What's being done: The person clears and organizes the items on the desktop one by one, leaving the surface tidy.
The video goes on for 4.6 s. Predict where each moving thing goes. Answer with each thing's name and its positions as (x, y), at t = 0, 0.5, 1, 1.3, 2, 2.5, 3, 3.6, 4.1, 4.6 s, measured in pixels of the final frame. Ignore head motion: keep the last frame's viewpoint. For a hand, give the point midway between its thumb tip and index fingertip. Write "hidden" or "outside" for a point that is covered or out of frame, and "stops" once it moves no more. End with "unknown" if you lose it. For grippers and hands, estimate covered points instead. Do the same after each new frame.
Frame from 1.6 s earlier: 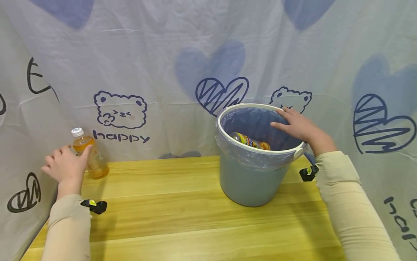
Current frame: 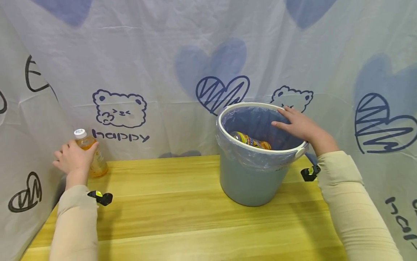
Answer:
orange plastic drink bottle with white cap: (91, 155) (95, 157) (97, 158) (101, 157) (115, 154) (127, 149) (142, 143) (156, 132) (166, 121) (177, 113)
left hand: (91, 141) (96, 146) (100, 146) (104, 146) (115, 144) (126, 141) (140, 135) (153, 126) (160, 117) (168, 109)

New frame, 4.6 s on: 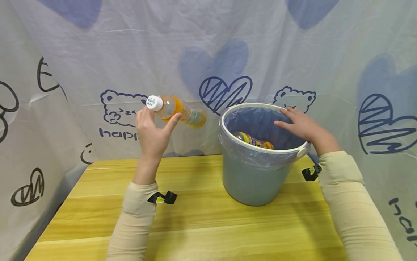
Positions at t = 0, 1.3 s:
orange plastic drink bottle with white cap: (180, 112) (215, 114)
left hand: (172, 108) (202, 114)

